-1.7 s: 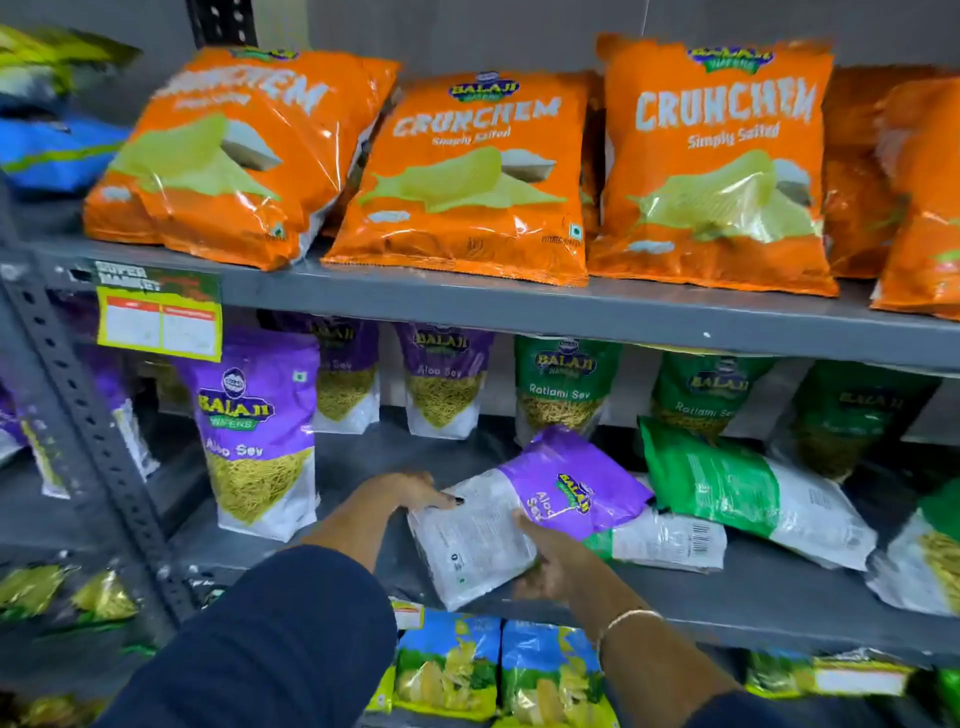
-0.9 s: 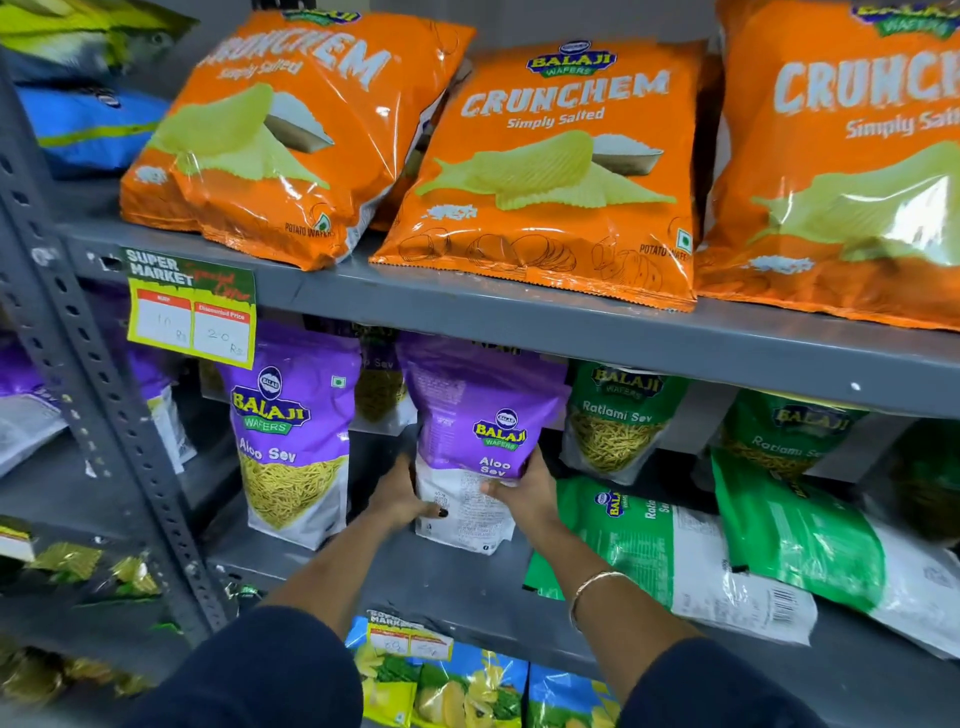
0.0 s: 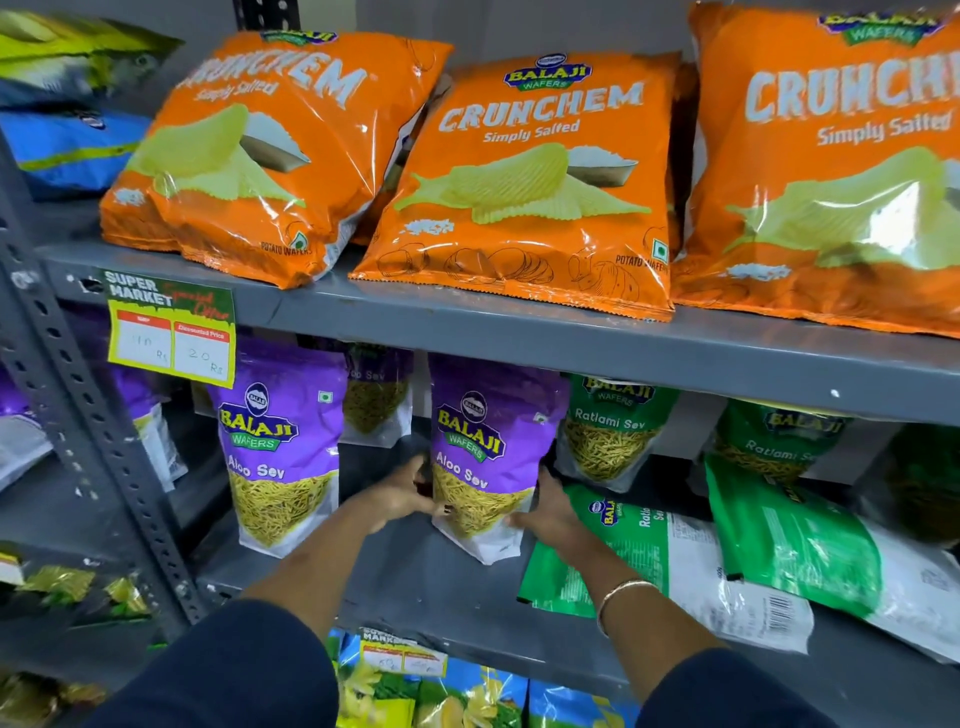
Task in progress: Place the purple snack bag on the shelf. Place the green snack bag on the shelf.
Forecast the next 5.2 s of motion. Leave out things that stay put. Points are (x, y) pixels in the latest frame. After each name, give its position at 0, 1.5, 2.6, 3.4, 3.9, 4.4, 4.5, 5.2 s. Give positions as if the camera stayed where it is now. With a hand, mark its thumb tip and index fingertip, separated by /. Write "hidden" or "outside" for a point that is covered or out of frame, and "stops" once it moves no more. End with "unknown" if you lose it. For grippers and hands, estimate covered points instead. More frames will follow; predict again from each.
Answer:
green Ratlami Sev snack bag: (667, 567) (677, 580) (648, 512) (654, 504) (660, 509) (669, 506) stops
green Ratlami Sev snack bag: (847, 558) (847, 558) (847, 558) (847, 558) (847, 558) (847, 558) (842, 581) (853, 557)
left hand: (442, 512)/(436, 462) (694, 585)/(659, 595) (621, 541)/(593, 503) (637, 556)/(600, 486) (675, 617)/(652, 653) (862, 598)/(798, 617) (872, 596)/(819, 599) (882, 579)/(827, 545)
right hand: (497, 526)/(520, 471) (681, 554)/(696, 534) (676, 578)/(684, 537) (680, 559)/(680, 502) (718, 555)/(720, 516) (875, 547)/(879, 533) (871, 557)/(874, 539) (904, 588)/(858, 545)

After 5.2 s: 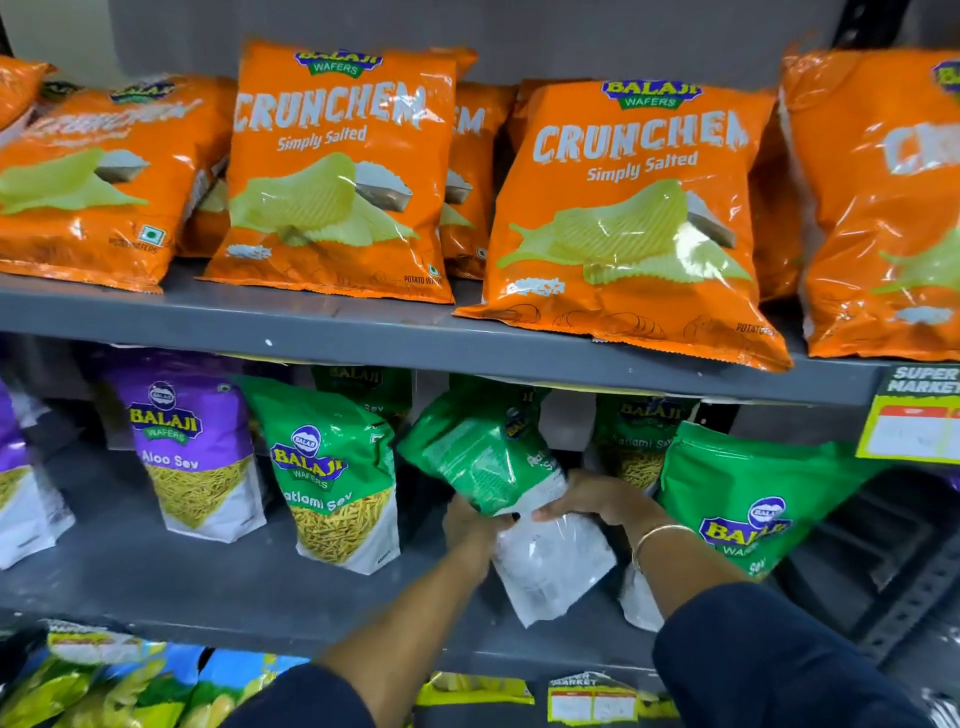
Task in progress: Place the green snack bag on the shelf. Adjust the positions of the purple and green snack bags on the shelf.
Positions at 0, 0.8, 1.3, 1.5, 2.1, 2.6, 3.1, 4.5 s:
purple Aloo Sev snack bag: (189, 444) (189, 444) (189, 444) (189, 444) (189, 444) (189, 444) (183, 451) (124, 466)
green Ratlami Sev snack bag: (510, 503) (515, 482) (547, 474) (548, 473) (562, 465) stops
left hand: (516, 516)/(493, 495) (509, 509)/(486, 472) (511, 499)/(492, 462) (519, 502)/(503, 470) (383, 569)/(376, 578) (149, 505)/(123, 502) (143, 519)/(147, 481) (274, 545)/(276, 507)
right hand: (521, 520)/(542, 495) (513, 562)/(546, 508) (555, 535)/(596, 487) (550, 528)/(588, 484) (424, 574)/(453, 583) (195, 538)/(233, 503) (166, 524)/(234, 477) (360, 552)/(389, 531)

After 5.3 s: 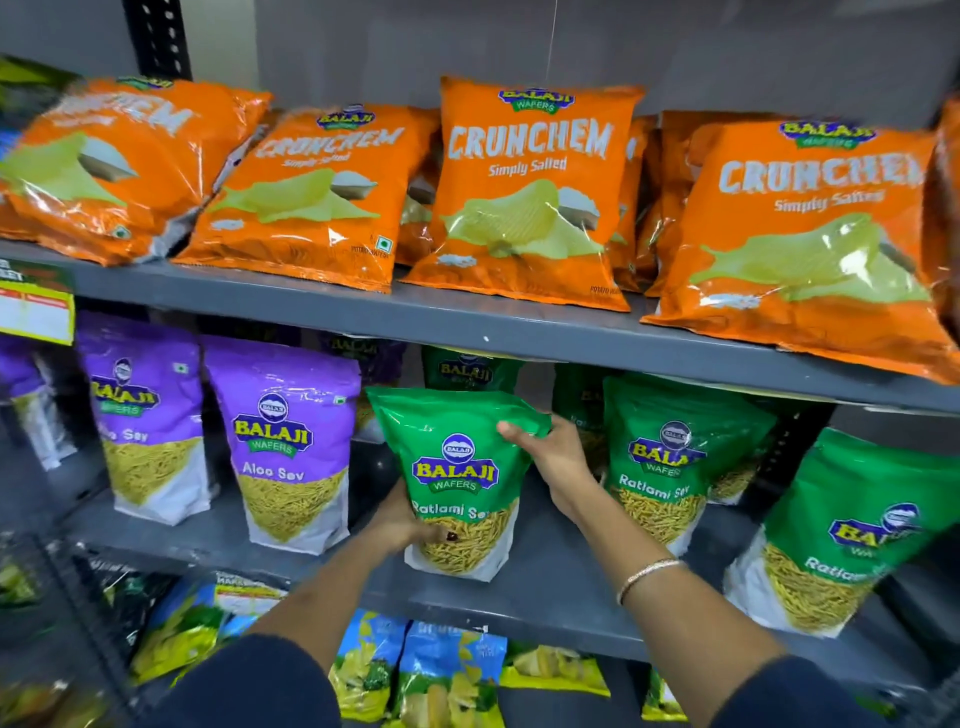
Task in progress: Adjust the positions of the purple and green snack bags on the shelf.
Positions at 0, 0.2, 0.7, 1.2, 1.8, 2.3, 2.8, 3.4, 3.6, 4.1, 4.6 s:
green Ratlami Sev snack bag: (670, 462) (670, 462) (670, 462) (670, 462) (670, 462) (646, 469) (624, 491) (646, 504) (634, 502) (638, 500) (653, 501)
left hand: (466, 543)/(430, 484) (434, 506)/(429, 467) (410, 466)/(410, 452) (429, 556)/(409, 500) unknown
right hand: (498, 436)/(507, 424) (498, 455)/(508, 436) (489, 464)/(507, 452) (448, 561)/(484, 509) (635, 553)/(680, 550) (642, 530)/(642, 501) (674, 443)/(665, 433) (651, 572)/(660, 535) (644, 573)/(651, 534) (648, 575)/(658, 540) (610, 625)/(632, 645)

